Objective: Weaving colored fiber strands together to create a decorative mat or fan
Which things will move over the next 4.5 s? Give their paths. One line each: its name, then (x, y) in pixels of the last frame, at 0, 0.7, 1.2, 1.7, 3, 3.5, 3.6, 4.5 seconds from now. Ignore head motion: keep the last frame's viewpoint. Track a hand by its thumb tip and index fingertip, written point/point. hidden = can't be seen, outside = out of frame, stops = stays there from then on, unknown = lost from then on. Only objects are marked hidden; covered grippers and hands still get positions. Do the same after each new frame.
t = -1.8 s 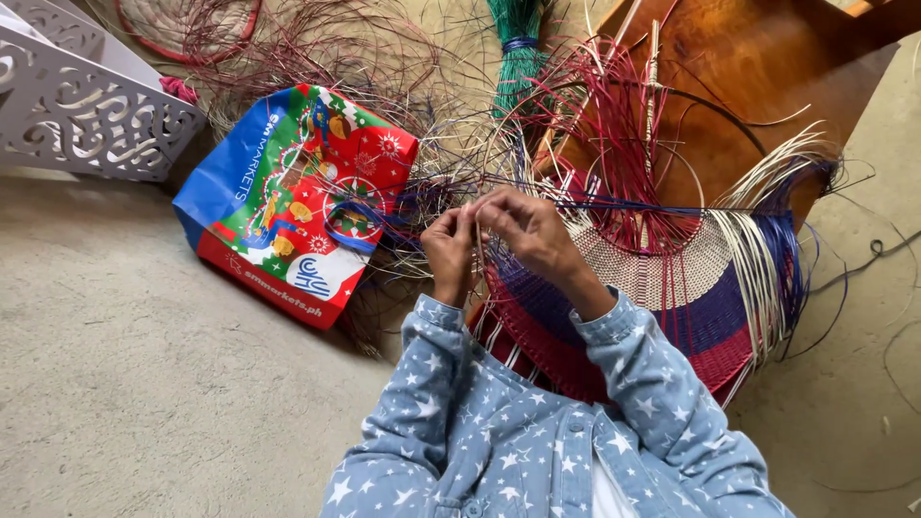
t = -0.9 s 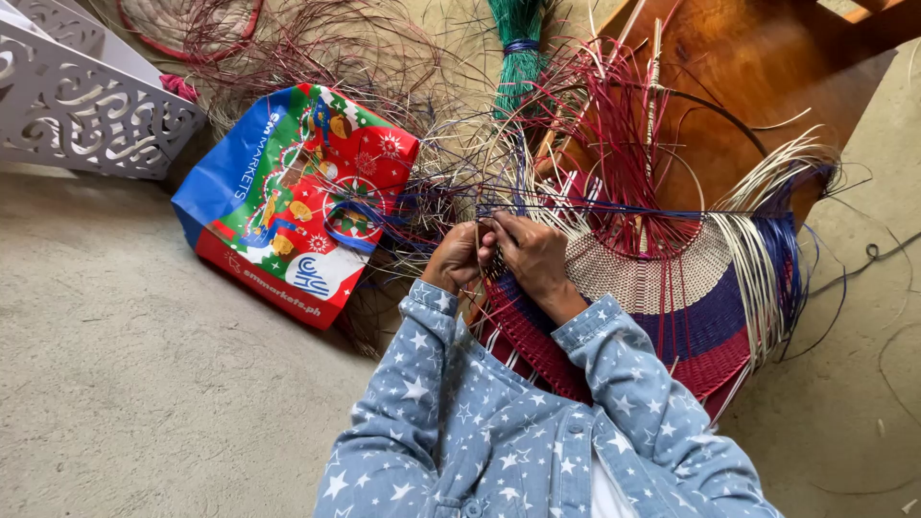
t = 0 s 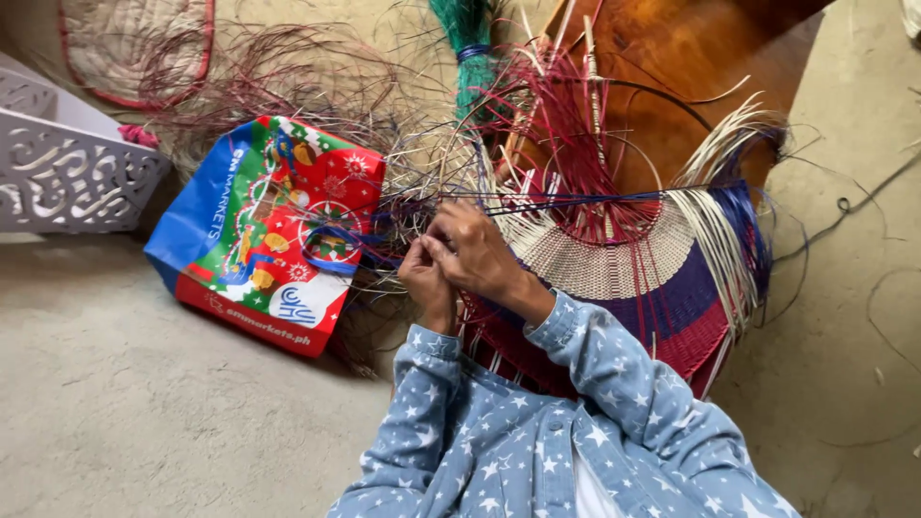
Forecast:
striped woven fan with loose fiber strands: (612, 281) (610, 276) (604, 273) (597, 276) (591, 275) stops
right hand: (423, 240)/(432, 240) (452, 238)/(450, 233) (459, 231)/(461, 231) (440, 233)/(448, 235) (439, 244)/(435, 228) (441, 240)/(435, 235) (443, 239)/(436, 235) (430, 237)/(422, 228)

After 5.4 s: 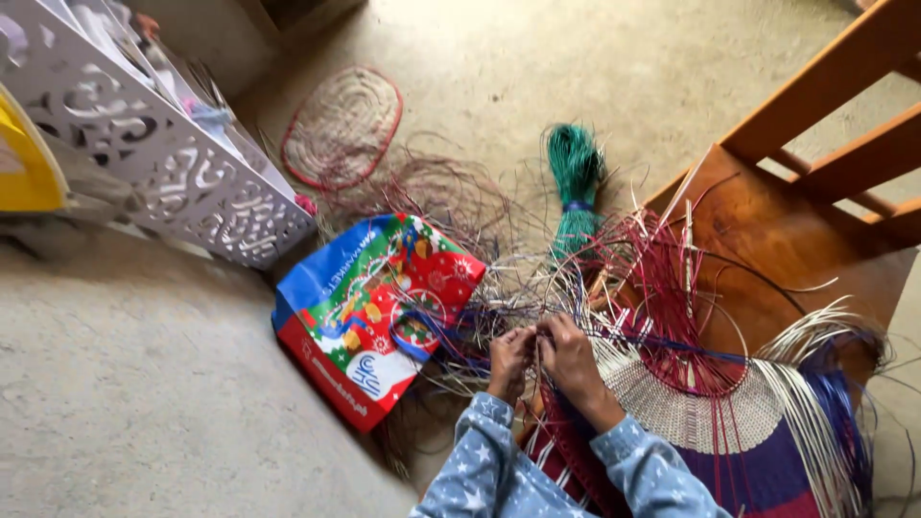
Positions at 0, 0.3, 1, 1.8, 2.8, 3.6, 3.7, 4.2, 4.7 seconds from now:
striped woven fan with loose fiber strands: (694, 429) (698, 429) (698, 428) (698, 422) (654, 432) (661, 422) (664, 424) (635, 416) (632, 421)
left hand: (534, 328)/(533, 339) (530, 330)/(532, 336) (513, 319)/(532, 335) (535, 325)/(535, 330) (529, 294)/(530, 289) (735, 381)/(718, 378) (738, 392)/(717, 387) (710, 391)/(704, 391) (714, 396)/(709, 395)
right hand: (540, 341)/(537, 332) (532, 358)/(548, 366) (532, 368)/(538, 372) (535, 362)/(541, 367) (675, 418)/(676, 415) (703, 506)/(703, 503) (707, 509)/(708, 503) (725, 411)/(733, 405) (765, 380)/(747, 375)

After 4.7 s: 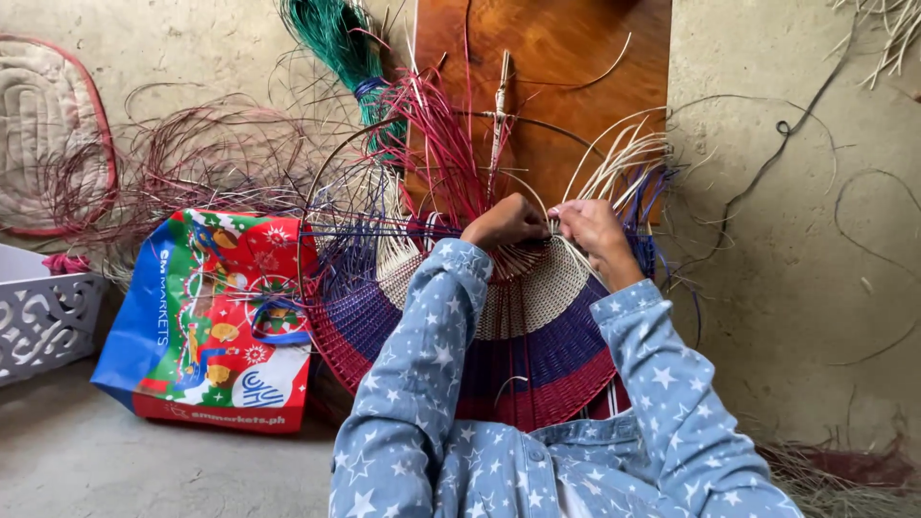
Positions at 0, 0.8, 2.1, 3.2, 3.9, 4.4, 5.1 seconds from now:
right hand: (566, 212)/(553, 212) (566, 219)/(563, 221) (561, 248)/(561, 251) (553, 225)/(557, 223) (579, 226)/(584, 215) (570, 204)/(558, 205) (561, 230)/(567, 225)

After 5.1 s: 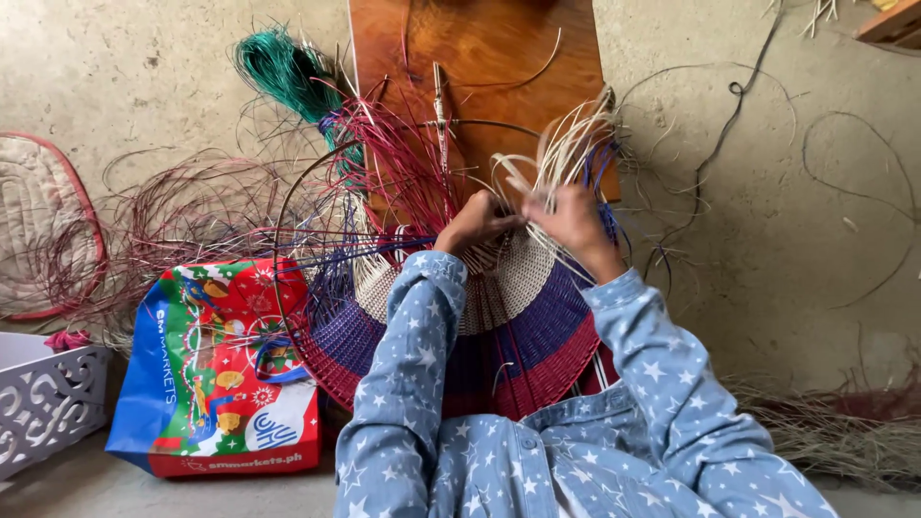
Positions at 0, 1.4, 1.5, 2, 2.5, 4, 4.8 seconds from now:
left hand: (523, 224)/(513, 224) (530, 218)/(528, 217) (529, 218)/(527, 217) (523, 212)/(521, 212) (513, 187)/(500, 193) outside (532, 203)/(531, 198)
right hand: (523, 218)/(529, 212) (541, 225)/(561, 233) (541, 221)/(562, 231) (559, 128)/(548, 120) (737, 16)/(692, 69) (690, 394)/(686, 388) (563, 232)/(560, 229)

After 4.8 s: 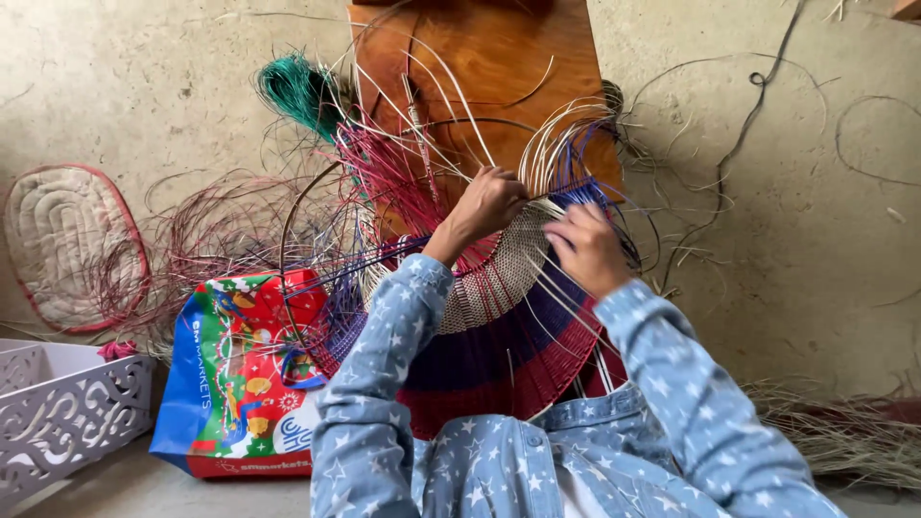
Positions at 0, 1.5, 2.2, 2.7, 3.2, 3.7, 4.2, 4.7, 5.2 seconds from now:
left hand: (524, 208)/(522, 203) (510, 204)/(509, 200) (515, 205)/(516, 198) (522, 206)/(515, 198) (523, 199)/(515, 193) (518, 196)/(514, 194) (520, 196)/(517, 194) (482, 115)/(479, 130) (463, 57)/(467, 64)

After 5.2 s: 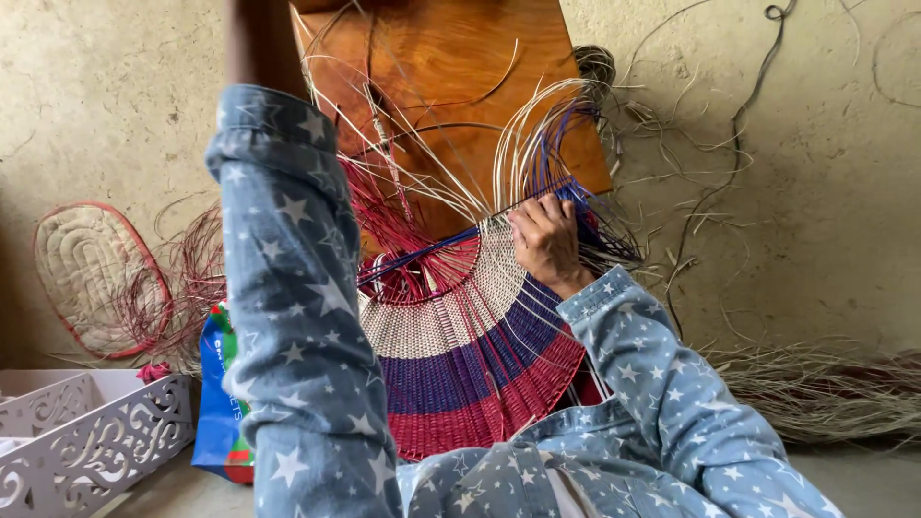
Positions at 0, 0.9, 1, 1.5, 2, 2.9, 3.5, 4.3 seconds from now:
left hand: (411, 71)/(416, 77) (487, 221)/(484, 214) (486, 222)/(484, 213) (484, 219)/(480, 216) (481, 225)/(482, 222) (499, 227)/(499, 222) (502, 218)/(496, 217) (505, 226)/(495, 220)
right hand: (514, 219)/(511, 218) (588, 187)/(583, 179) (585, 202)/(579, 187) (497, 260)/(485, 219) outside (495, 217)/(510, 205) (497, 232)/(514, 219) (514, 213)/(532, 209)

